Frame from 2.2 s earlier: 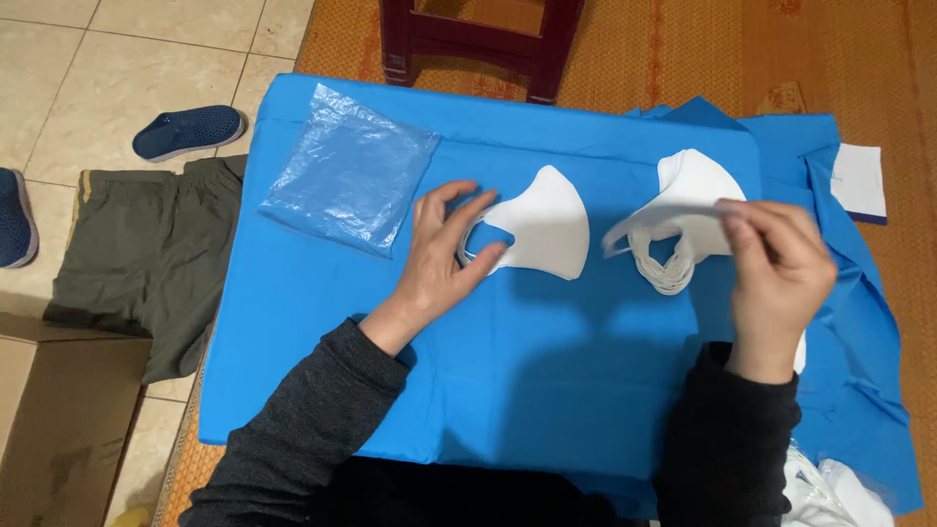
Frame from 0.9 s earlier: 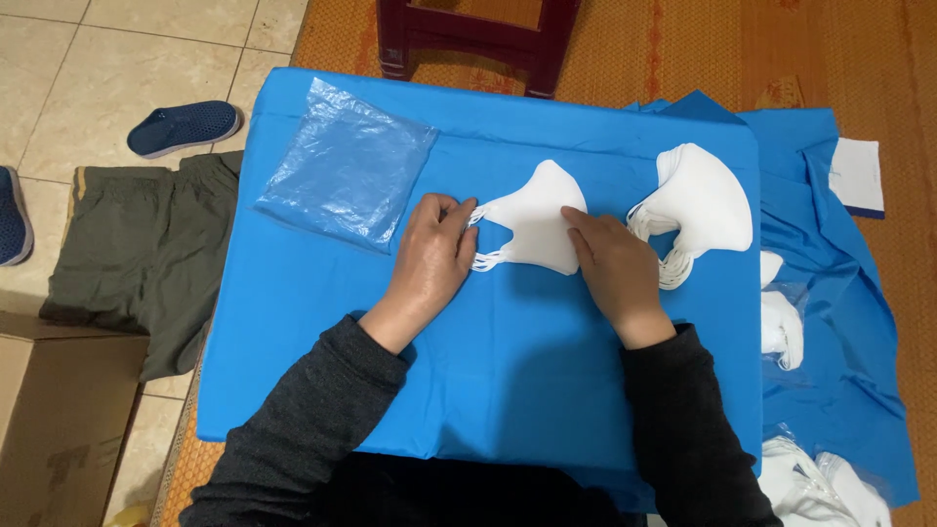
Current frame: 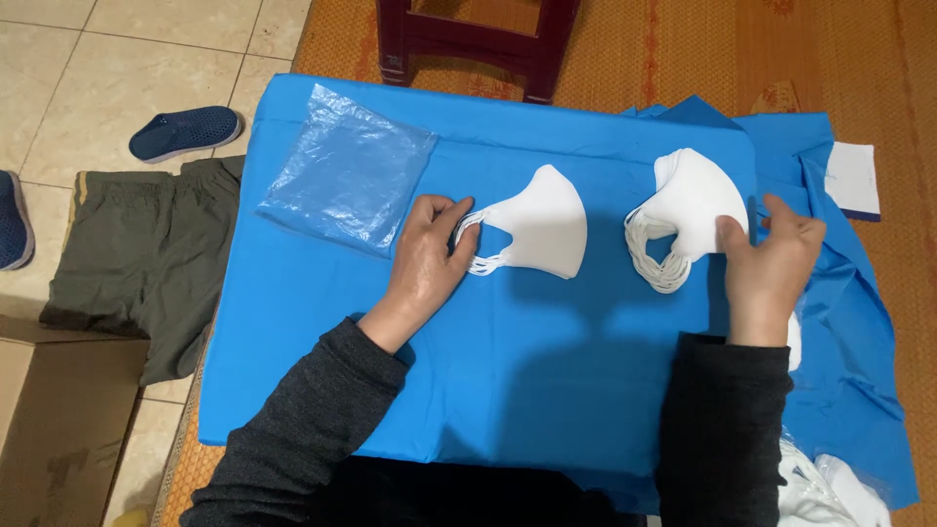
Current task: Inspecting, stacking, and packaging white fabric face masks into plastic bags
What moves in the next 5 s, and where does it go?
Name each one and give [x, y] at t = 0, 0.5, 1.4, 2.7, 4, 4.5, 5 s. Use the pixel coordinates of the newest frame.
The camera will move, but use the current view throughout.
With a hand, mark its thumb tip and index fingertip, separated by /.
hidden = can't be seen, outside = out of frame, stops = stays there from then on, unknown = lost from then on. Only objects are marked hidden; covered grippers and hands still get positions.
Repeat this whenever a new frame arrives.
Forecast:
white fabric face mask: [703, 203] [700, 203] [623, 210] [544, 221] stops
left hand: [473, 228]/[467, 194] [472, 228]/[468, 195] [515, 274]/[511, 193] [467, 234]/[475, 209] [472, 228]/[471, 200] stops
right hand: [724, 221]/[772, 194] [716, 226]/[736, 209] [656, 230]/[667, 200] [575, 243]/[566, 223] [718, 225]/[750, 207] [719, 225]/[744, 190] [716, 226]/[735, 213]

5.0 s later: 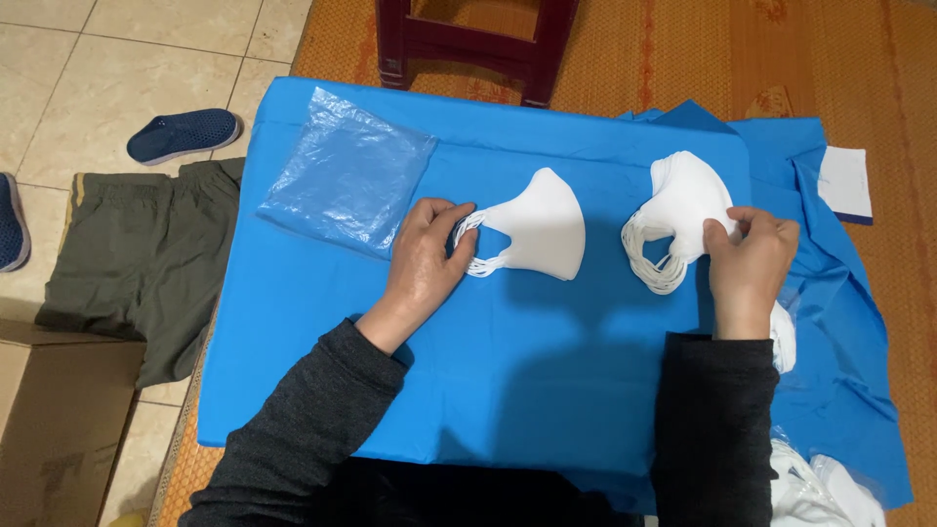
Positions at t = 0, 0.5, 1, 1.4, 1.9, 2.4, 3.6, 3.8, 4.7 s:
white fabric face mask: [695, 205] [695, 200] [624, 231] [554, 214] [547, 220] stops
left hand: [472, 230]/[469, 202] [472, 232]/[471, 204] [508, 270]/[507, 199] [473, 233]/[466, 179] [470, 229]/[478, 200] [472, 233]/[474, 210] [478, 228]/[473, 201] stops
right hand: [711, 227]/[730, 214] [721, 228]/[735, 192] [660, 235]/[662, 217] [599, 228]/[585, 205] [582, 239]/[572, 216] [576, 248]/[569, 224] [709, 228]/[732, 211] [709, 227]/[724, 218] [716, 226]/[752, 188]

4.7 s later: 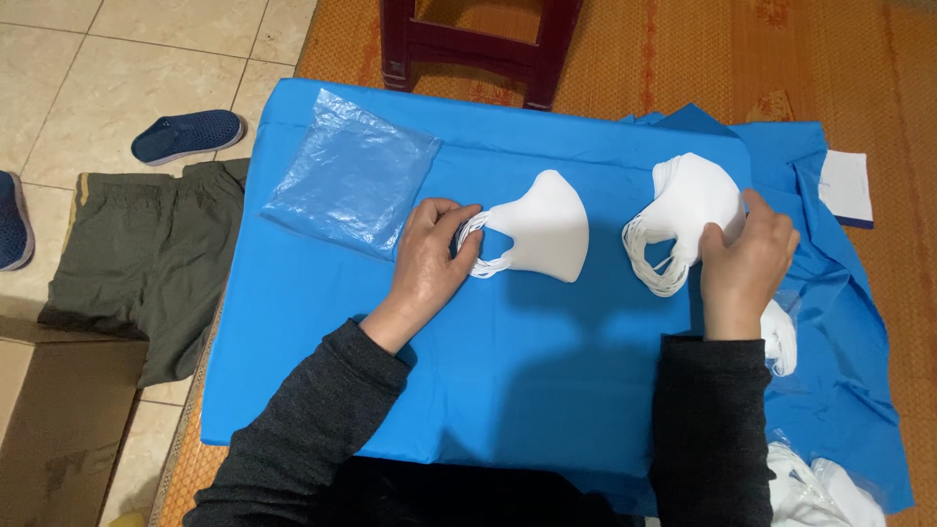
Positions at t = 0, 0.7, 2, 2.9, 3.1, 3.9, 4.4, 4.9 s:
white fabric face mask: [698, 202] [697, 202] [544, 221] stops
right hand: [717, 230]/[753, 192] [725, 227]/[743, 193] [584, 229]/[579, 202] [703, 218]/[721, 191] [717, 229]/[761, 203] [712, 231]/[734, 215] [721, 235]/[728, 222] [717, 233]/[721, 189]

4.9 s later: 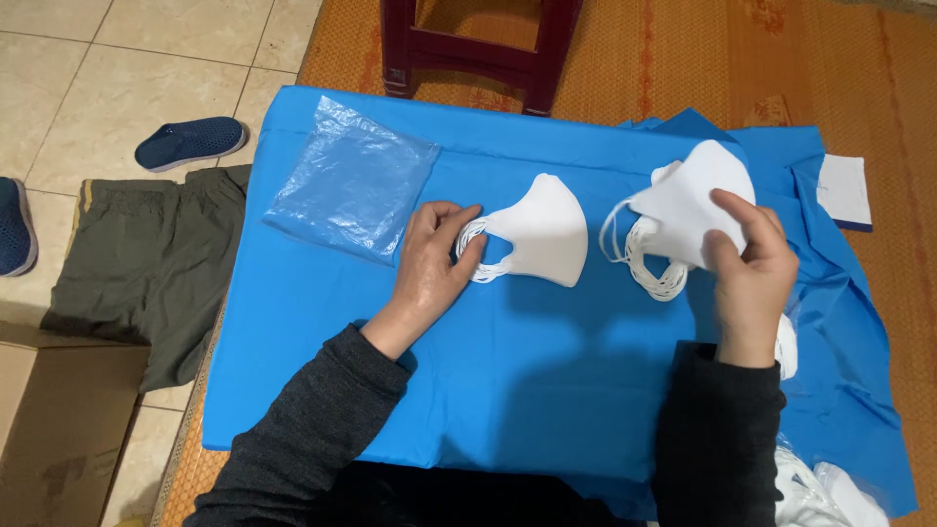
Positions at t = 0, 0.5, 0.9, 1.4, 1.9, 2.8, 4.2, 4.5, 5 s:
white fabric face mask: [700, 208] [575, 221] [558, 220] [550, 225] [548, 228] [545, 217] [545, 217] [545, 217] hidden
white fabric face mask: hidden [699, 212] [699, 212] [699, 212] [699, 212] [699, 212] [664, 211] [599, 227] [558, 227]
left hand: [479, 238]/[477, 207] [507, 262]/[502, 203] [476, 240]/[479, 201] [472, 242]/[482, 210] [473, 240]/[480, 212] [475, 235]/[477, 208] [482, 237]/[478, 205] [519, 324]/[518, 214] [484, 241]/[479, 189]
right hand: [714, 238]/[717, 195] [619, 247]/[612, 218] [597, 240]/[587, 214] [586, 240]/[568, 218] [579, 245]/[562, 230] [714, 235]/[755, 208] [698, 241]/[720, 189] [638, 253]/[645, 226] [601, 241]/[587, 225]

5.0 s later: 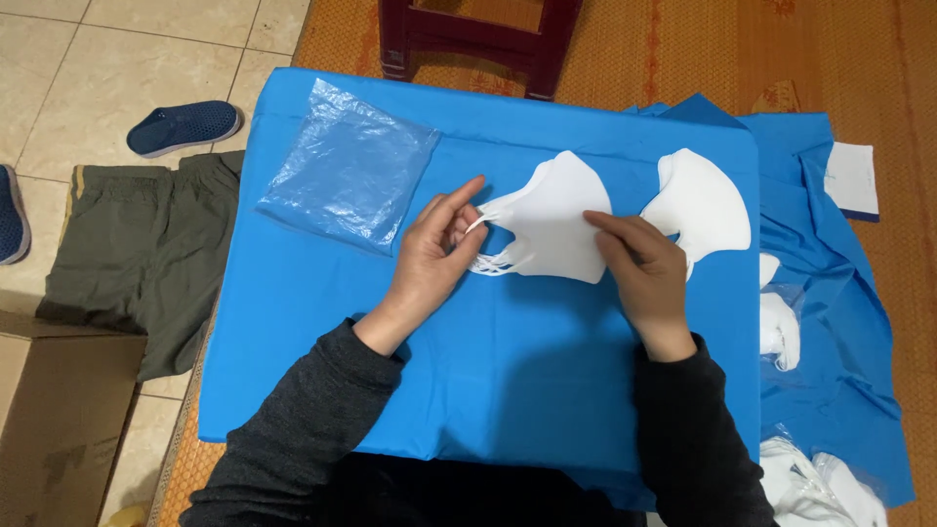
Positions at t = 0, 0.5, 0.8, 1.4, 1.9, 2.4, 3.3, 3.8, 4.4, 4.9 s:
left hand: [482, 231]/[478, 177] [471, 221]/[477, 182] [477, 225]/[481, 194] [472, 232]/[481, 202] [481, 228]/[476, 192] stops
right hand: [604, 231]/[589, 214] [586, 226]/[572, 212] [578, 233]/[566, 216] [580, 236]/[568, 216] [713, 217]/[727, 187] [712, 224]/[743, 201] [711, 224]/[736, 207] [711, 225]/[720, 219] [713, 225]/[746, 192] [732, 219]/[743, 215]

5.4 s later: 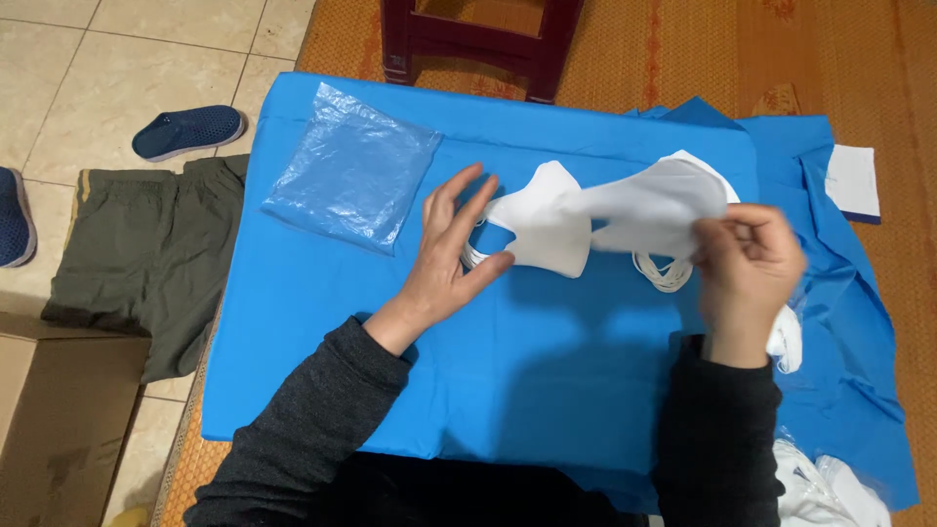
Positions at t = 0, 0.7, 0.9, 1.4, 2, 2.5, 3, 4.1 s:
white fabric face mask: [656, 208] [550, 213] [547, 217] [547, 216] [547, 216] [547, 216] [547, 216] hidden
white fabric face mask: hidden [697, 201] [697, 201] [697, 201] [697, 198] [693, 194] [639, 211] [551, 215]
left hand: [511, 254]/[495, 180] [469, 228]/[480, 198] [465, 231]/[478, 205] [480, 224]/[476, 198] [480, 225]/[475, 194] [481, 225]/[475, 194] [503, 249]/[501, 184] [476, 219]/[477, 180]
right hand: [701, 221]/[717, 214] [589, 233]/[591, 199] [584, 235]/[580, 206] [689, 205]/[699, 180] [709, 226]/[737, 204] [716, 221]/[726, 209] [661, 240]/[676, 201] [586, 228]/[578, 201]

